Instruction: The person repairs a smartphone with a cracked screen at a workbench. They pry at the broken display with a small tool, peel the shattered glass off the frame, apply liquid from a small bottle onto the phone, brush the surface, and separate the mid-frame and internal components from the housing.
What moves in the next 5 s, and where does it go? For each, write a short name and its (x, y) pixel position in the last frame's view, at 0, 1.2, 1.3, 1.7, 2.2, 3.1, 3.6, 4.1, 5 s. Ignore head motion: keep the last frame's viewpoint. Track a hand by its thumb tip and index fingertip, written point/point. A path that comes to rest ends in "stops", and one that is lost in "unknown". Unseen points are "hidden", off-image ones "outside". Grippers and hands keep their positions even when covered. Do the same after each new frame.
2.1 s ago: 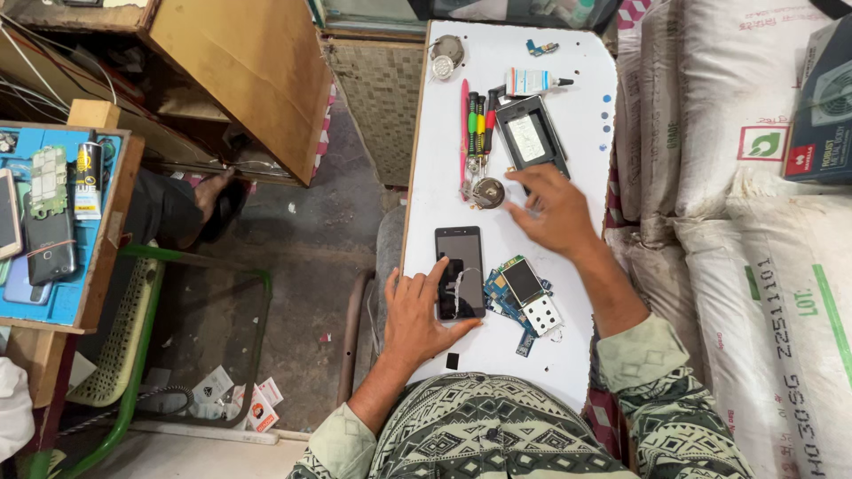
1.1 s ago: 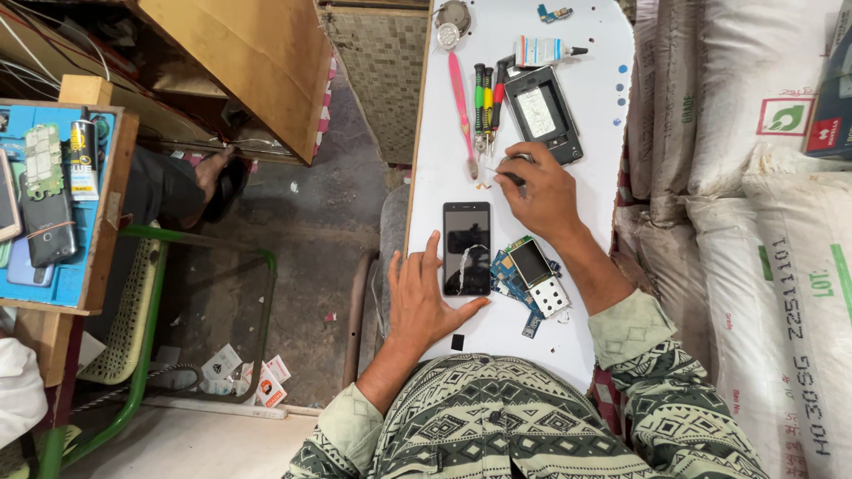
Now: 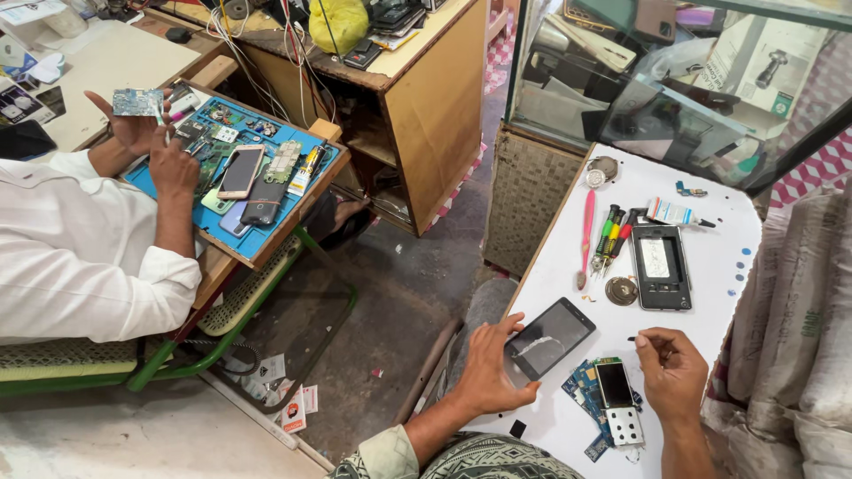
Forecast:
black smartphone with cracked screen: (549, 338) (573, 337) (574, 339) (592, 348) (594, 347) (593, 347) (593, 349) (594, 348) (598, 344)
small metal blade tool: (636, 339) (615, 363) (611, 363) (576, 360) (571, 353) (573, 351) (575, 352) (577, 353) (581, 356)
left hand: (533, 386)/(519, 313) (542, 335)/(544, 291) (548, 343)/(545, 295) (561, 380)/(560, 315) stops
right hand: (640, 340)/(643, 334) (620, 368)/(629, 357) (613, 365)/(620, 354) (590, 374)/(587, 362) (582, 380)/(580, 357) (590, 383)/(582, 355) (592, 378)/(585, 355) (592, 379)/(586, 357) (598, 377)/(593, 359)

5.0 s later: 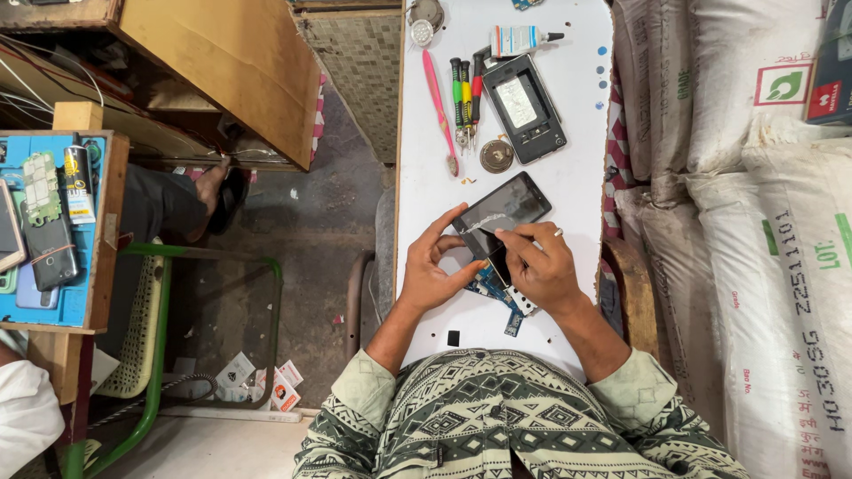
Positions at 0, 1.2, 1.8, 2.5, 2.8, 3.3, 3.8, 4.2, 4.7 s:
small metal blade tool: (490, 233) hidden hidden (705, 261) (531, 229) (496, 228) (495, 219) stops
right hand: (513, 244)/(501, 231) (664, 224)/(666, 216) (707, 454)/(710, 450) (716, 273)/(711, 260) (548, 240)/(541, 228) (516, 243)/(504, 227) stops

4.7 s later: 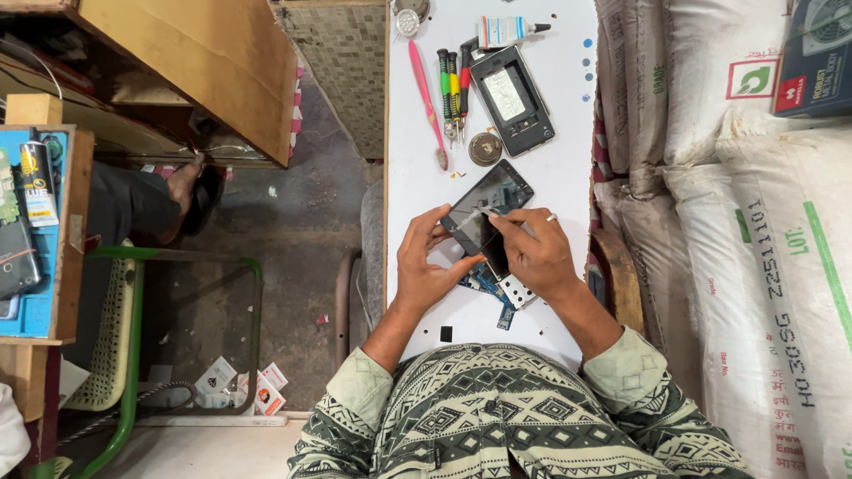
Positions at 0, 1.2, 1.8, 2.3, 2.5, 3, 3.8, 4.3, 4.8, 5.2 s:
small metal blade tool: (487, 213) (491, 212) (493, 223) (500, 224) (518, 215) (528, 211) (533, 212) (538, 207) (543, 201) (564, 224)
left hand: (483, 259)/(447, 204) (481, 256)/(446, 203) (476, 251)/(440, 200) (466, 251)/(435, 199) (463, 252)/(430, 199) (460, 253)/(390, 198) (462, 253)/(389, 195) (461, 252)/(428, 195) (455, 252)/(421, 191) (462, 261)/(436, 190)
right hand: (509, 232)/(494, 216) (515, 226)/(495, 216) (518, 237)/(502, 224) (521, 235)/(512, 228) (532, 228)/(530, 217) (538, 220)/(538, 209) (538, 220)/(539, 210) (546, 210)/(547, 207) (552, 200)/(554, 198) (582, 229)/(583, 223)

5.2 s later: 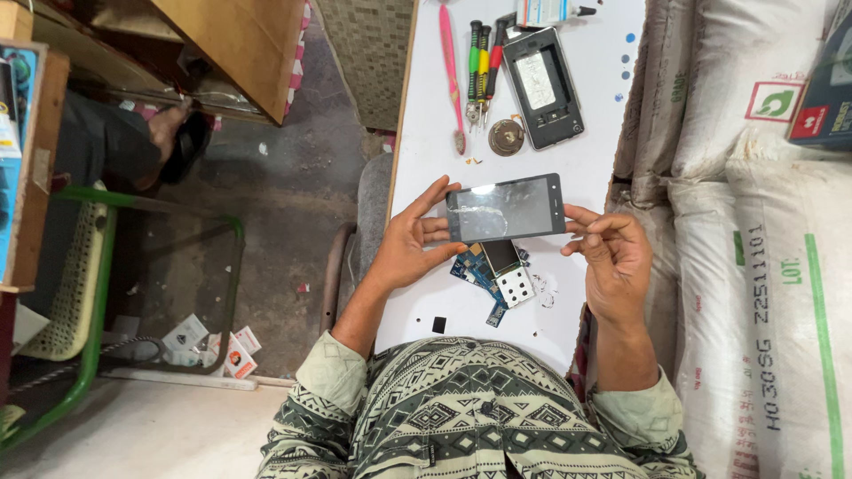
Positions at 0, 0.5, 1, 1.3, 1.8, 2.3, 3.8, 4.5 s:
black smartphone with cracked screen: (505, 209) (506, 213) (504, 216) (504, 218) (500, 224) (504, 226) (497, 224) (490, 221)
small metal blade tool: (572, 226) (575, 231) (579, 226) (581, 225) (564, 223) (568, 227) (553, 228) (557, 230)
left hand: (462, 251)/(445, 173) (463, 252)/(445, 173) (462, 254)/(438, 175) (464, 260)/(439, 181) (468, 267)/(439, 190) (467, 266)/(434, 185) (469, 261)/(436, 179) (456, 248)/(427, 170)
right hand: (591, 234)/(592, 228) (593, 238)/(595, 232) (595, 233)/(596, 225) (593, 232)/(594, 224) (570, 230)/(574, 222) (577, 234)/(580, 228) (561, 237)/(565, 226) (559, 233)/(563, 228)

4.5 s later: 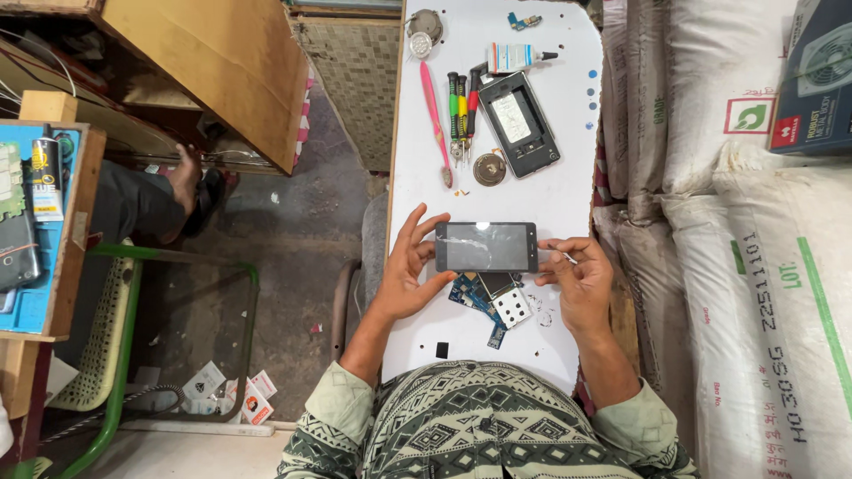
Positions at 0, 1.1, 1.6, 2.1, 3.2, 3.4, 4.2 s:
black smartphone with cracked screen: (486, 247) (476, 246) (472, 240) (486, 227) (467, 257) stops
small metal blade tool: (551, 251) (511, 275) (500, 278) (520, 261) (529, 239) (512, 242) (491, 261)
left hand: (455, 275)/(422, 204) (465, 258)/(440, 199) (483, 277)/(434, 200) (479, 244)/(455, 187) (447, 260)/(454, 218) (451, 256)/(455, 221) (445, 256)/(455, 226)
right hand: (554, 254)/(558, 249) (512, 279)/(516, 274) (507, 283)/(510, 277) (530, 261)/(534, 256) (538, 248)/(539, 237) (519, 252)/(519, 239) (510, 273)/(499, 261)

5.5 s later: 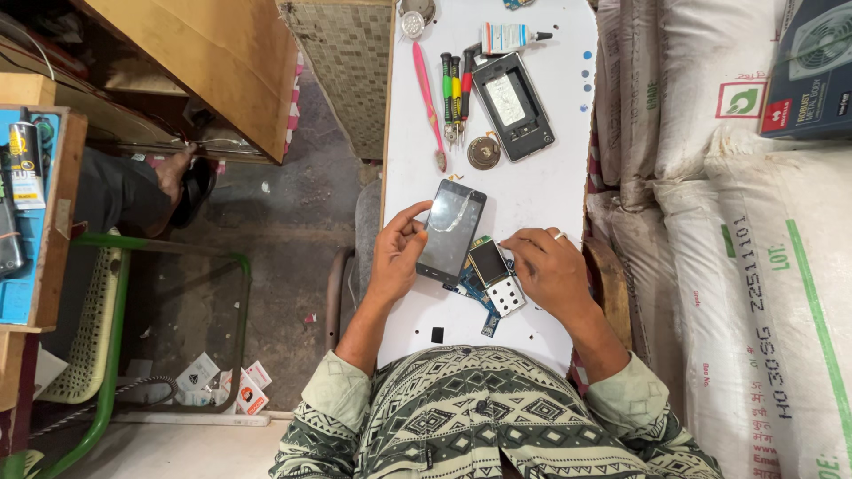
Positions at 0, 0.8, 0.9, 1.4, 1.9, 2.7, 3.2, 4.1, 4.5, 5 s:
black smartphone with cracked screen: (450, 232) (452, 231) (451, 231) (456, 231) (471, 235) stops
small metal blade tool: (497, 243) (523, 239) (521, 241) (537, 240) (534, 239) (482, 244) (479, 237) (471, 242) stops
left hand: (426, 234)/(429, 205) (429, 235)/(432, 205) (428, 234)/(432, 204) (433, 233)/(438, 206) (450, 241)/(454, 210) (449, 245)/(452, 211) (447, 244)/(452, 211) (452, 245)/(451, 212) (458, 248)/(453, 211) (460, 245)/(454, 212)
right hand: (517, 254)/(505, 245) (530, 245)/(523, 232) (529, 247)/(524, 237) (536, 244)/(539, 236) (546, 248)/(543, 233) (503, 252)/(495, 245) (507, 244)/(491, 237) (497, 252)/(484, 240) (496, 251)/(480, 239) (490, 246)/(477, 238)

